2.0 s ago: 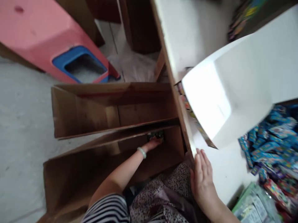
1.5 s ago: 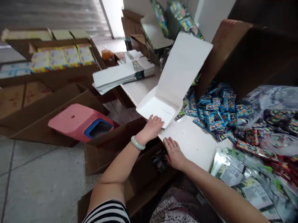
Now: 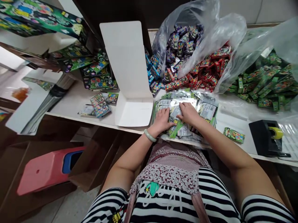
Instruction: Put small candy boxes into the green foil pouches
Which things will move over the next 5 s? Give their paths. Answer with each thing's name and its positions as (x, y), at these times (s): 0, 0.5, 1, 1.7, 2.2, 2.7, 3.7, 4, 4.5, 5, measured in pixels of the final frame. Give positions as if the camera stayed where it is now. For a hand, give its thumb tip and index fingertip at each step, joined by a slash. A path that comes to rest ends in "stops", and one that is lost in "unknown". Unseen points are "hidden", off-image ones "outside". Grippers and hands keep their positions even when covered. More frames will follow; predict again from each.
green foil pouch: (175, 121) (175, 118) (173, 117) (200, 98) (188, 116) (192, 128) (190, 128) (189, 131) (189, 124) (192, 128)
left hand: (176, 124)/(171, 109) (172, 116)/(169, 102) (168, 103)/(169, 100) (189, 99)/(191, 93) (185, 109)/(183, 105) unknown
right hand: (178, 114)/(179, 103) (185, 100)/(183, 99) (177, 102)/(178, 96) (202, 91)/(200, 91) (194, 125)/(197, 127) (202, 119)/(209, 109) (197, 116)/(199, 119) (198, 125)/(196, 124) (233, 108)/(230, 107) (233, 111)/(231, 111)

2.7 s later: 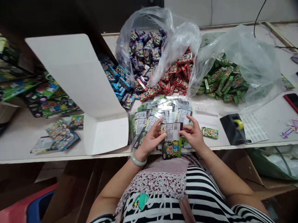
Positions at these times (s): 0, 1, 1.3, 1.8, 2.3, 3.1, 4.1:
green foil pouch: (171, 140) (167, 144) (168, 146) (166, 140) (170, 142) (166, 146) (153, 124)
right hand: (178, 130)/(183, 118) (171, 130)/(174, 132) (175, 137)/(173, 138) (205, 108)/(202, 108) (206, 110)/(205, 110) (164, 131)/(168, 131) (176, 131)/(174, 127)

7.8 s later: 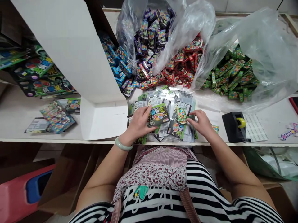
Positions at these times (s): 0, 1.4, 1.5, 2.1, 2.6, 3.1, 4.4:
green foil pouch: (156, 116) (162, 119) (159, 117) (150, 117) (161, 114) (161, 116) (145, 112)
small green candy box: (182, 115) (170, 117) hidden hidden hidden hidden hidden
small red candy box: hidden hidden hidden (146, 83) (185, 100) (173, 113) hidden
left hand: (157, 127)/(152, 105) (162, 132)/(159, 107) (161, 132)/(156, 105) (154, 131)/(142, 104) (161, 125)/(154, 102) (162, 128)/(156, 105) (150, 125)/(137, 101)
right hand: (186, 119)/(189, 114) (174, 120)/(170, 111) (173, 104)/(169, 101) (148, 84)/(149, 84) (186, 109)/(194, 88) (176, 116)/(175, 107) (166, 77)/(169, 73)

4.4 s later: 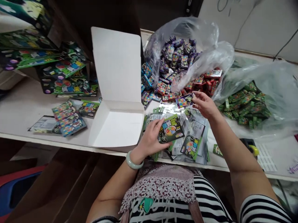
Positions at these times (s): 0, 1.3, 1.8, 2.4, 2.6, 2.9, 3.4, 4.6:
green foil pouch: (169, 129) (181, 141) (173, 138) (167, 136) (167, 135) (179, 132) (186, 137) (197, 156)
small purple candy box: (185, 101) (192, 141) hidden hidden hidden hidden hidden hidden
small blue candy box: hidden hidden hidden (153, 91) (172, 96) (209, 120) (204, 137) hidden
left hand: (171, 144)/(165, 118) (178, 152)/(178, 128) (176, 155)/(169, 123) (170, 153)/(159, 122) (171, 150)/(162, 122) (178, 144)/(175, 121) (182, 149)/(183, 126) (187, 145)/(182, 130)
right hand: (192, 100)/(193, 95) (193, 150)/(190, 130) (170, 104)/(167, 105) (157, 95)/(156, 94) (173, 96)/(173, 91) (211, 123)/(215, 109) (206, 141)/(206, 127) (205, 140)/(208, 126)

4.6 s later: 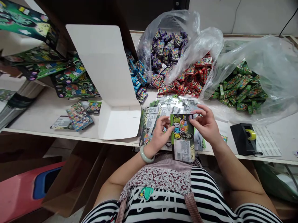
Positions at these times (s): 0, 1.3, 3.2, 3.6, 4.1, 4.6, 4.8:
green foil pouch: (183, 138) (175, 143) (169, 145) (175, 144) (172, 144) (160, 143) (113, 110)
small blue candy box: hidden (177, 128) hidden hidden hidden (163, 131) (111, 108)
left hand: (174, 128)/(169, 116) (174, 127)/(171, 131) (172, 130)/(171, 131) (174, 130)/(173, 131) (177, 130)/(173, 130) (156, 144)/(158, 135) (110, 120)/(109, 111)
right hand: (189, 122)/(193, 109) (181, 128)/(183, 130) (212, 111)/(214, 116) (174, 128)/(180, 129) (173, 127)/(180, 128) (181, 120)/(181, 120) (181, 118)/(183, 118)

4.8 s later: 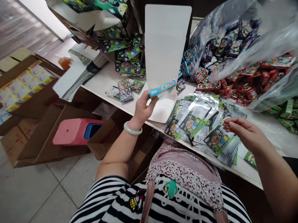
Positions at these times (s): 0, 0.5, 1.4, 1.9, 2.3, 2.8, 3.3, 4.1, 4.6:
green foil pouch: (162, 90) (159, 96) (162, 96) stops
green foil pouch: (195, 121) (195, 121) (197, 119) (230, 124) (217, 120) (212, 133) (219, 147) (224, 151) (220, 151)
small blue candy box: (162, 88) (168, 100) (172, 100) stops
left hand: (156, 99)/(156, 91) (165, 107)/(165, 98) (193, 130)/(190, 110) (208, 121)/(213, 113) (204, 111)/(206, 107) (207, 116)/(206, 106) (209, 129)/(210, 120) (219, 127)/(214, 125) (213, 134)/(212, 133)
right hand: (228, 122)/(226, 122) (209, 121)/(208, 121) (197, 103)/(199, 100) (223, 120)/(225, 125) (234, 116)/(238, 103) (211, 139)/(209, 137) (223, 137)/(227, 127) (230, 133)/(231, 131) (231, 140)/(230, 141)

